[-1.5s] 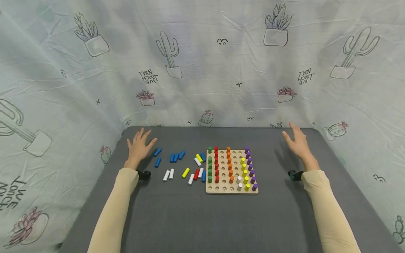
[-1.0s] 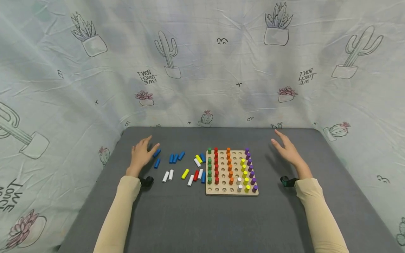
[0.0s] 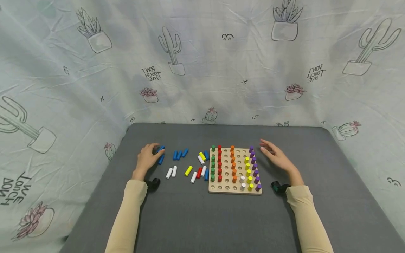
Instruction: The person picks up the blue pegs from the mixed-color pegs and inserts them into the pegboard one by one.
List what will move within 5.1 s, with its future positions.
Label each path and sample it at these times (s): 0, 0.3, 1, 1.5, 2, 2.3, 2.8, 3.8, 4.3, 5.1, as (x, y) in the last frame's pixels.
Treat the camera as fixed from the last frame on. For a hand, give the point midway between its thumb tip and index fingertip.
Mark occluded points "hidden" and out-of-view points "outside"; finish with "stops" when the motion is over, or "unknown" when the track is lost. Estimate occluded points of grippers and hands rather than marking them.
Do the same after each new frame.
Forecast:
blue peg: (161, 149) (161, 149) (162, 148) (164, 146) (166, 142) (168, 141) (171, 138) (192, 138) (202, 139) (212, 140)
left hand: (159, 148) (160, 147) (159, 148) (160, 147) (164, 143) (166, 142) (170, 139) (190, 139) (201, 140) (211, 142)
right hand: (261, 145) (258, 146) (254, 150) stops

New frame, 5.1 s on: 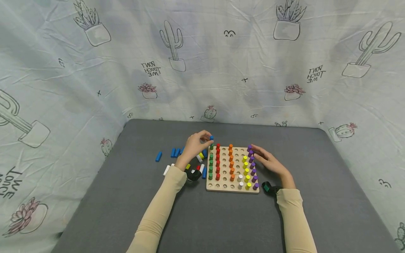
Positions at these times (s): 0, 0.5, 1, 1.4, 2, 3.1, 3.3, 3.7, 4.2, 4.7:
blue peg: (211, 138) (212, 138) (214, 137) (219, 136) (222, 139) (224, 144) stops
left hand: (210, 140) (211, 141) (214, 138) (218, 138) (220, 140) (223, 145) stops

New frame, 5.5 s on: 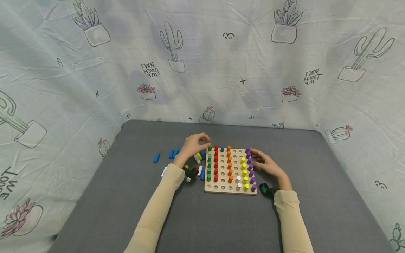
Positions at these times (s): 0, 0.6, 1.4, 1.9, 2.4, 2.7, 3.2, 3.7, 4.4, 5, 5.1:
blue peg: (156, 158) (156, 158) hidden hidden hidden hidden (157, 155) (159, 154) (168, 149) (175, 146) (177, 145)
left hand: (208, 143) (196, 144) (179, 146) (169, 148) (160, 150) (158, 153) (156, 156) (157, 156) (166, 150) (174, 146) (175, 146)

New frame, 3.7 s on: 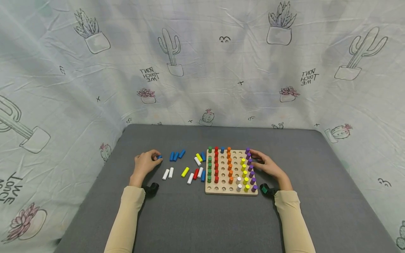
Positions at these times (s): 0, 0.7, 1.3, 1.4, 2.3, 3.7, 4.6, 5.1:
blue peg: (159, 157) (168, 152) (175, 148) (177, 148) (187, 146) (207, 147) (221, 152) (223, 154)
left hand: (158, 158) (166, 153) (174, 149) (175, 148) (187, 147) (207, 148) (220, 152) (223, 154)

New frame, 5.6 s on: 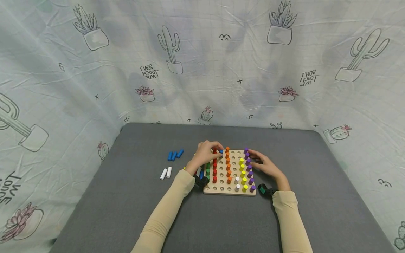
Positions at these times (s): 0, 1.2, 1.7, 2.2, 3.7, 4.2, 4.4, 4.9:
left hand: (221, 153) (219, 152) (211, 149) (202, 149) (173, 149) (169, 152) stops

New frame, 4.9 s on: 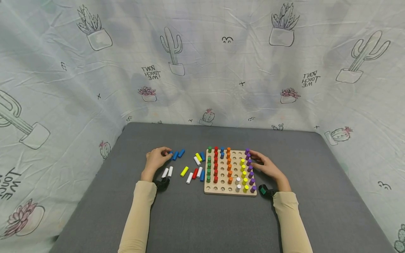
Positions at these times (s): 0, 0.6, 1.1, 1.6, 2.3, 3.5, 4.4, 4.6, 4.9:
blue peg: (170, 153) (168, 153) (170, 148) (175, 146) (186, 147) (201, 147) (213, 149) (215, 150) (219, 151)
left hand: (169, 153) (167, 153) (168, 149) (173, 147) (184, 148) (200, 149) (212, 151) (214, 152) (218, 153)

